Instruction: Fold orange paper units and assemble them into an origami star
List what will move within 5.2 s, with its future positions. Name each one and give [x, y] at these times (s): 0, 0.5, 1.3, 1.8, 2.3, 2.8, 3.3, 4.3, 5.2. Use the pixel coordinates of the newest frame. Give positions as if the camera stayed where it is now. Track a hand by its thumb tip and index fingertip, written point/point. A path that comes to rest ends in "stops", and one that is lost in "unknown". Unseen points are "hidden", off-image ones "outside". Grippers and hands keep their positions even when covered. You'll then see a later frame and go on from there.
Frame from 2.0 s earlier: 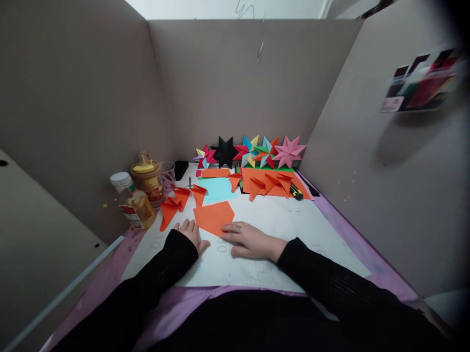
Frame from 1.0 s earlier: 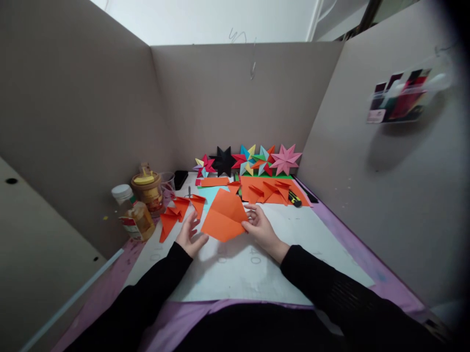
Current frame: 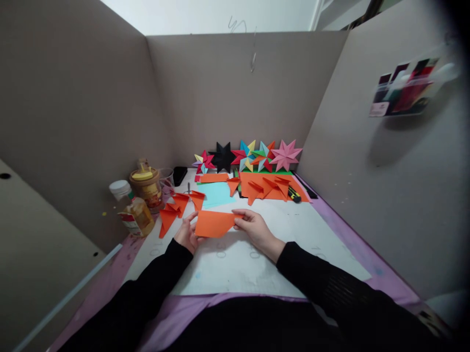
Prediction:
orange origami paper: [214, 224] [206, 214] [219, 223] [207, 215] [202, 214] [198, 213] [196, 213] [220, 236] [208, 219]
left hand: [189, 215]/[198, 213] [215, 231]/[213, 232] [211, 231]/[207, 236] [205, 228]/[197, 237] [212, 230]/[208, 238] [211, 230]/[208, 239] [210, 230]/[206, 239] [224, 258]/[222, 262] [212, 232]/[208, 231]
right hand: [235, 219]/[233, 211] [222, 231]/[230, 230] [218, 242]/[216, 242] [221, 235]/[224, 238] [219, 235]/[225, 241] [222, 235]/[224, 238] [221, 233]/[223, 236] [231, 217]/[235, 221] [221, 230]/[224, 238]

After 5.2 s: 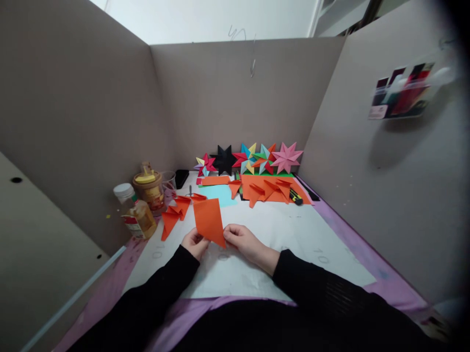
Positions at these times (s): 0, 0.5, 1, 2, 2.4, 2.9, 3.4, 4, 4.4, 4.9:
orange origami paper: [209, 221] [214, 275] [209, 216] [219, 227] [220, 226] [223, 227] [227, 230] [226, 229] [227, 229] [231, 224]
left hand: [213, 234]/[210, 234] [213, 245]/[211, 242] unknown
right hand: [223, 232]/[225, 240] [222, 254]/[214, 231] [226, 232]/[229, 226] [235, 236]/[225, 233] [233, 231]/[222, 230] [242, 251]/[225, 235] [241, 224]/[236, 213] [247, 244]/[237, 242] [243, 236]/[236, 240] [236, 239]/[231, 237]

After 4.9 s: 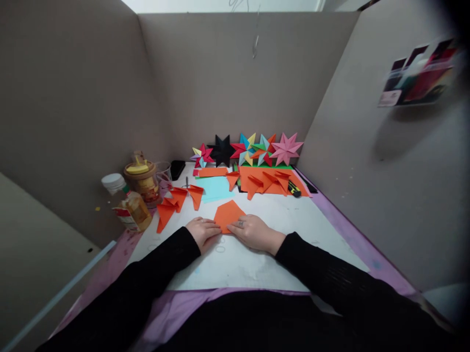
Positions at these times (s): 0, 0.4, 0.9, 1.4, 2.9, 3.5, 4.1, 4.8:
orange origami paper: [228, 216] [227, 216] [231, 220] [234, 223] [234, 232] stops
left hand: [217, 236]/[223, 233] [213, 228]/[213, 229] [213, 226]/[212, 228] [212, 228]/[210, 223] [221, 239]/[212, 228] [229, 245]/[222, 229] [228, 244]/[218, 227] [210, 234]/[215, 230]
right hand: [233, 232]/[227, 229] [234, 223]/[235, 228] [236, 215]/[240, 224] [222, 216]/[219, 204] [233, 220]/[222, 218] [236, 222]/[223, 221] stops

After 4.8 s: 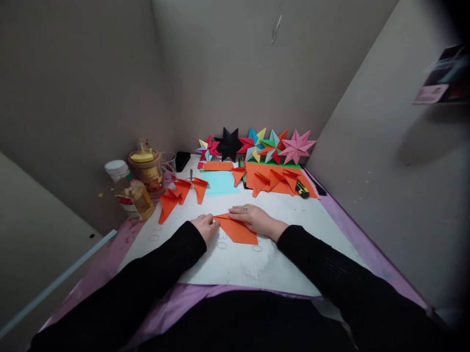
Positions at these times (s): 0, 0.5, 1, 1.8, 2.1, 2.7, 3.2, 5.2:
orange origami paper: [237, 230] [239, 228] [233, 212] [227, 212] stops
left hand: [212, 229]/[218, 224] [213, 230]/[220, 224] [216, 229]/[224, 228] [220, 224]/[218, 222] [222, 214]/[217, 214] [222, 213]/[217, 213] [221, 213]/[216, 212] [218, 207]/[215, 198]
right hand: [242, 218]/[228, 217] [242, 210]/[232, 205] [236, 234]/[228, 222] [241, 232]/[232, 233] [241, 236]/[233, 236] [240, 237]/[229, 236] [242, 235]/[234, 240] [244, 242]/[239, 246]

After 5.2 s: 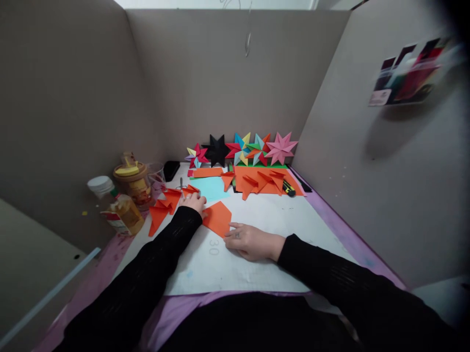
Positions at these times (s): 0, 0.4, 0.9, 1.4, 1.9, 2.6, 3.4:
orange origami paper: [217, 218] [216, 218] [216, 218] [216, 218] [217, 218] [217, 219] [218, 229]
left hand: [209, 214]/[206, 205] [216, 252]/[217, 225] [204, 227]/[200, 211] [217, 247]/[216, 228] [218, 248]/[218, 229] [218, 249]/[211, 221] [214, 242]/[214, 222]
right hand: [235, 247]/[231, 252] [232, 248]/[231, 252] [232, 247]/[230, 252] [236, 241]/[230, 243] [235, 243]/[226, 246] [242, 225]/[230, 224] [233, 231]/[227, 233]

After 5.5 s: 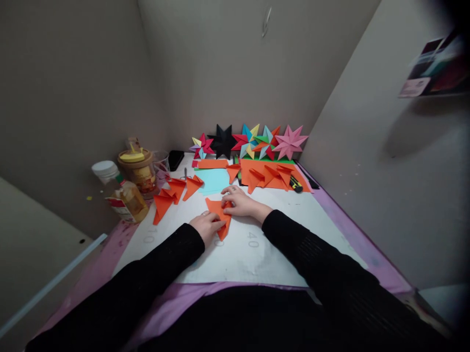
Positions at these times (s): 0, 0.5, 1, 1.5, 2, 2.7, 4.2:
right hand: [225, 211]/[223, 207] [234, 218]/[233, 219] [223, 211]/[225, 213] [221, 209]/[223, 212] [220, 208]/[223, 210] [228, 199]/[223, 197] [229, 241]/[218, 242]

